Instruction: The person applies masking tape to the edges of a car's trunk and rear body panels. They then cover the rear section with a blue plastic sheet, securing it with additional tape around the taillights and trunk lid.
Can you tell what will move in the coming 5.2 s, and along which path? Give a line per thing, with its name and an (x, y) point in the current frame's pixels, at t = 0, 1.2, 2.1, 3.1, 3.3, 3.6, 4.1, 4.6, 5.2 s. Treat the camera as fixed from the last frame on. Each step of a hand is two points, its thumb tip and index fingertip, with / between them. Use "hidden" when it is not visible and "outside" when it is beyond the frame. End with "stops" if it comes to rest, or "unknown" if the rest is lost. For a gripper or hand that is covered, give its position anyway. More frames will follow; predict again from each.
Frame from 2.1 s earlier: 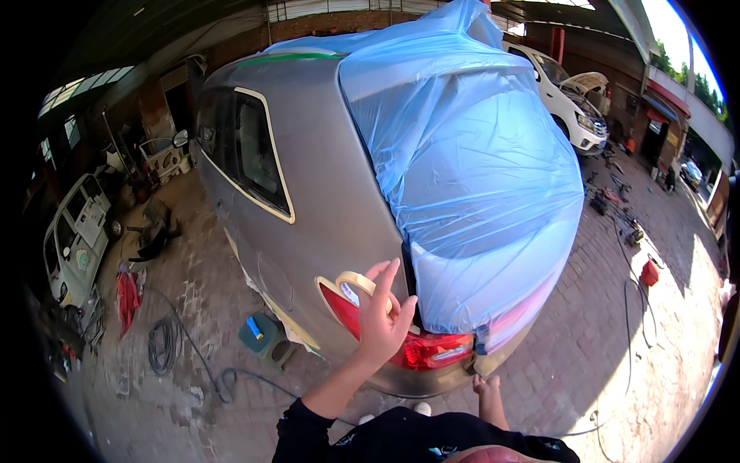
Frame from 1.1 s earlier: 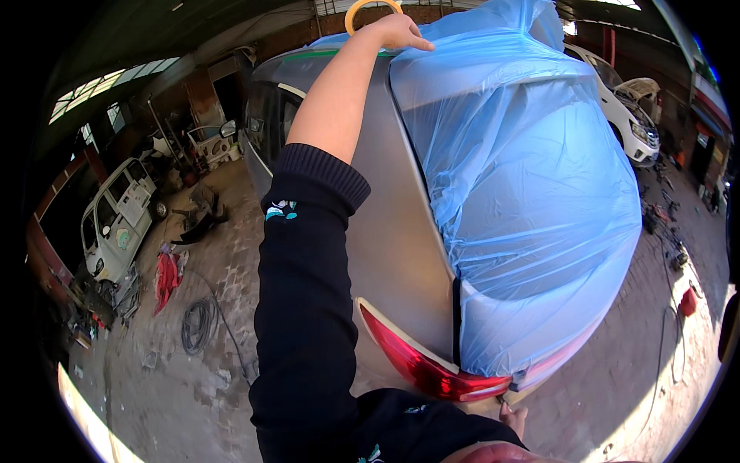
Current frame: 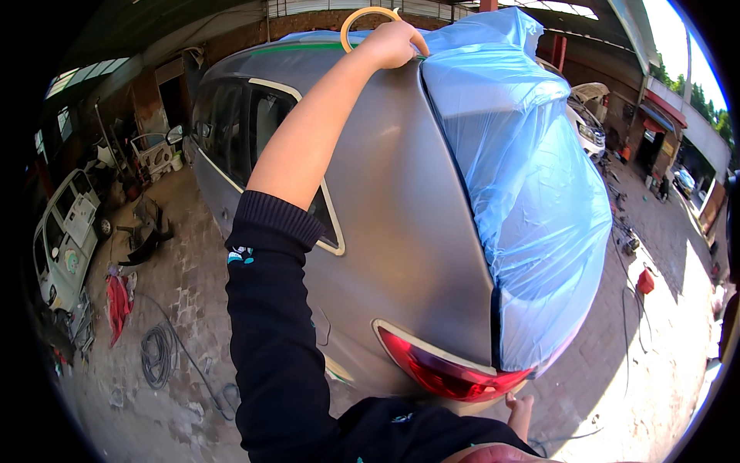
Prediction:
roll of masking tape: (372, 32) (393, 46) (379, 52) (363, 48) (357, 53) (355, 53) (372, 39) (406, 36) (394, 39)
small curled piece of tape: hidden (454, 19) (471, 30) (635, 135) (623, 141) (602, 133) (502, 68) hidden hidden
left hand: (417, 54)/(423, 51) (422, 60)/(445, 59) (425, 64)/(443, 57) (426, 56)/(419, 58) (423, 52)/(416, 51) (424, 53)/(417, 51) (422, 53)/(432, 51) (435, 58)/(453, 60) (434, 60)/(447, 62)
right hand: (531, 402)/(516, 399) (464, 50)/(460, 23) (477, 40)/(480, 30) (616, 183)/(638, 144) (602, 187)/(626, 148) (591, 176)/(605, 138) (515, 73)/(515, 66) (474, 46)/(515, 33) (453, 57)/(491, 44)

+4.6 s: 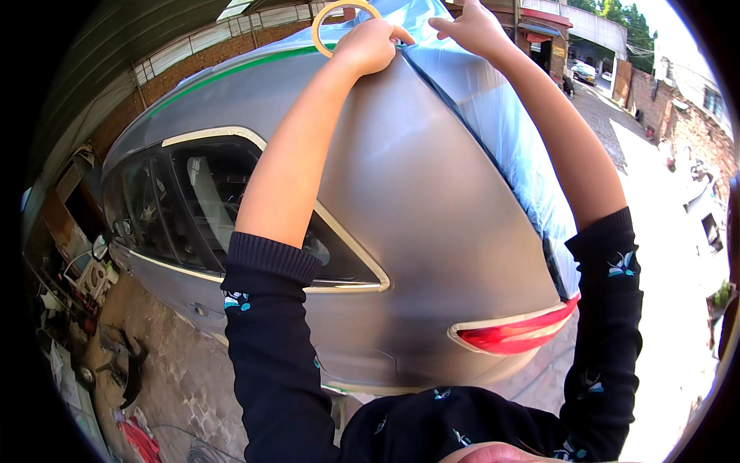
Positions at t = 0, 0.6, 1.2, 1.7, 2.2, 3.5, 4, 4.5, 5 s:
roll of masking tape: (346, 28) (337, 33) (335, 34) (324, 13) (294, 42) (503, 354) (527, 298) (544, 283) (575, 255)
blue plastic sheet: (515, 133) (515, 133) (515, 133) (515, 133) (515, 133) (515, 133) (515, 133) (526, 165) (555, 163)
car trunk lid: (532, 168) (532, 168) (532, 168) (532, 168) (532, 168) (532, 168) (532, 168) (553, 189) (581, 181)
left hand: (387, 43)/(404, 42) (391, 45)/(403, 45) (394, 45)/(401, 43) (374, 30)/(380, 28) (316, 21)/(321, 13) (516, 324)/(532, 301) (552, 287)/(565, 269) (576, 281)/(584, 260) (620, 274)/(623, 239)
right hand: (433, 22)/(466, 3) (406, 38)/(433, 17) (432, 12)/(438, 14) (630, 153)/(642, 123) (579, 283)/(569, 288) (559, 309)/(540, 321) (562, 308)/(541, 319) (581, 303)/(561, 311) (623, 284)/(608, 291)

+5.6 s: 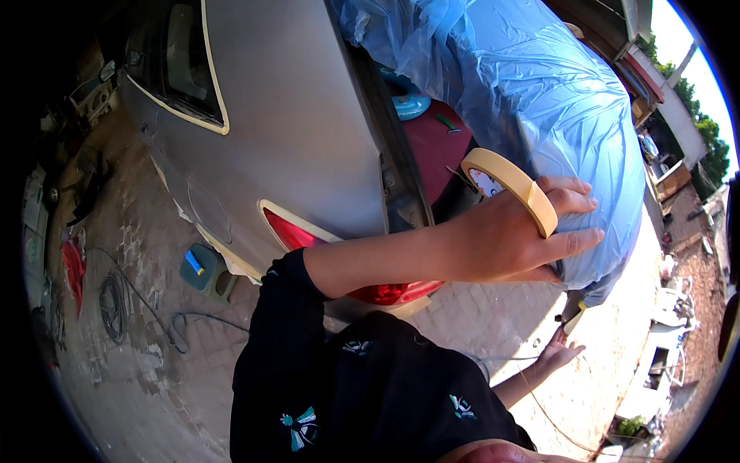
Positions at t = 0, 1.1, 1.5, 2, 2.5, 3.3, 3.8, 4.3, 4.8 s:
roll of masking tape: (509, 191) (364, 132) (366, 122) (334, 124) (343, 84) (301, 67) (330, 72) (318, 71) (328, 116)
small curled piece of tape: hidden (699, 179) (693, 172) (697, 174) (692, 174) (696, 178) (693, 175) (694, 167) (698, 223)
blue plastic sheet: (538, 104) (546, 84) (549, 92) (542, 80) (507, 53) (520, 57) (516, 57) (517, 78) (506, 87)
car trunk lid: (561, 139) (551, 131) (557, 133) (552, 121) (525, 97) (536, 105) (531, 100) (534, 121) (536, 132)
left hand: (548, 283)/(599, 243) (473, 157)/(465, 69) (414, 77)/(406, 55) (415, 113)/(408, 63) (385, 65)/(393, 54) (373, 70)/(371, 57) (408, 49)/(430, 38) (392, 80)/(415, 18) (423, 119)/(443, 106)
right hand: (586, 347)/(571, 343) (673, 201)/(690, 189) (674, 197)/(685, 184) (678, 202)/(687, 187) (671, 203)/(685, 185) (667, 206)/(687, 189) (667, 208)/(686, 184) (668, 201)/(683, 178) (677, 240)/(689, 228)

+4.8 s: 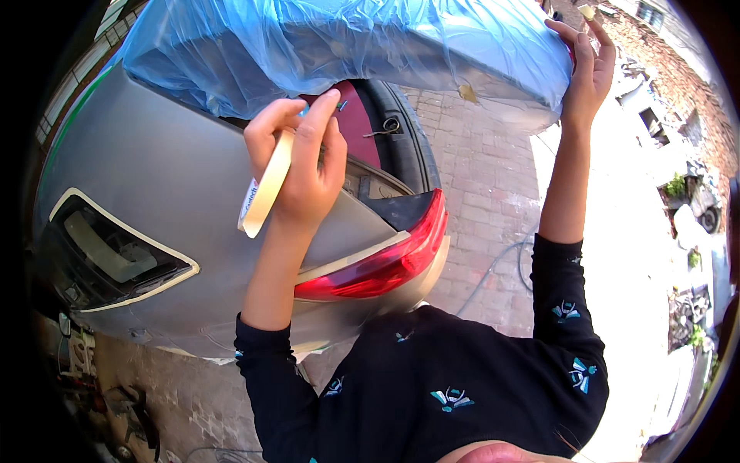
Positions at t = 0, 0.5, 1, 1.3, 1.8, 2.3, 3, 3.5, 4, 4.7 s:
roll of masking tape: (266, 184) (405, 97) (416, 78) (402, 80) (370, 109) (392, 100) (377, 118) (383, 106) (356, 126) (352, 114)
blue plastic sheet: (358, 41) (423, 30) (418, 20) (424, 22) (424, 16) (424, 18) (424, 25) (422, 22) (412, 25) (404, 16)
car trunk lid: (410, 52) (470, 44) (472, 29) (474, 33) (472, 31) (473, 33) (474, 38) (467, 37) (469, 38) (465, 29)
left hand: (331, 121)/(340, 99) (362, 67)/(383, 55) (340, 42)/(379, 16) (354, 49)/(374, 31) (354, 57)/(360, 52) (344, 63)/(364, 73) (334, 83)/(352, 88) (350, 65)/(363, 70) (366, 88)/(380, 100) (306, 72)/(325, 72)
right hand: (582, 37)/(582, 20) (585, 30)/(584, 21) (598, 38)/(564, 20) (595, 39)/(561, 18) (594, 38)/(583, 23) (595, 40)/(580, 23) (594, 41)/(566, 19) (584, 30)/(556, 15) (596, 45)/(561, 22) (598, 42)/(560, 16)

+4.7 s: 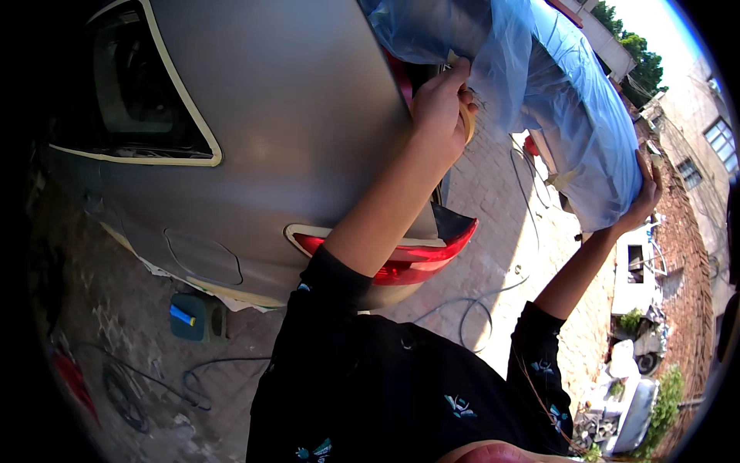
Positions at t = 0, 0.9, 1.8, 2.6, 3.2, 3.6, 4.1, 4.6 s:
roll of masking tape: (465, 120) (403, 93) hidden hidden hidden hidden (412, 7) outside
blue plastic sheet: (549, 81) (530, 64) (592, 73) (543, 58) (523, 49) (527, 49) (562, 94) (591, 83)
car trunk lid: (569, 116) (556, 102) (586, 113) (560, 105) (549, 96) (548, 94) (560, 117) (600, 110)
left hand: (454, 62)/(467, 73) (440, 88)/(431, 56) (417, 73)/(418, 54) (424, 80)/(429, 68) (429, 92)/(442, 76) (442, 96)/(452, 81) outside outside
right hand: (652, 186)/(638, 153) (648, 192)/(636, 154) (641, 188)/(642, 162) (644, 189)/(647, 163) (643, 193)/(646, 165) (644, 192)/(644, 162) (640, 186)/(637, 154) (637, 226)/(655, 229)

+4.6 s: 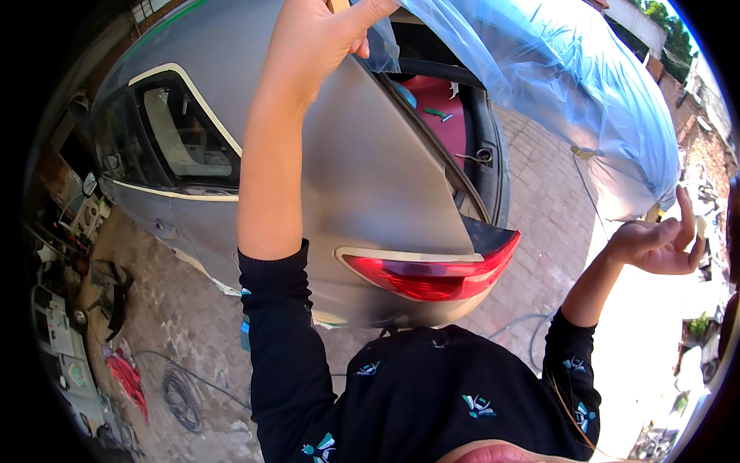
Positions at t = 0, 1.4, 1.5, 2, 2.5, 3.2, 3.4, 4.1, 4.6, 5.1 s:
roll of masking tape: (339, 6) outside outside (247, 47) (167, 134) (218, 125) (199, 176) (177, 160) (248, 28) (241, 41)
small curled piece of tape: hidden (405, 104) (458, 50) outside outside (343, 12) (218, 144) hidden hidden hidden
blue plastic sheet: (555, 69) (540, 57) (565, 44) outside outside outside outside outside outside outside
left hand: (383, 6)/(378, 0) (323, 37)/(335, 19) (328, 17)/(330, 2) (264, 83)/(309, 58) (144, 125)/(137, 93) (234, 146)/(265, 127) (213, 83)/(217, 43) (281, 3)/outside outside outside
right hand: (665, 215)/(687, 215) (421, 111)/(426, 85) (444, 78)/(475, 39) (543, 30)/outside (485, 41)/outside (271, 140)/(329, 24) (253, 160)/(231, 121) outside outside outside

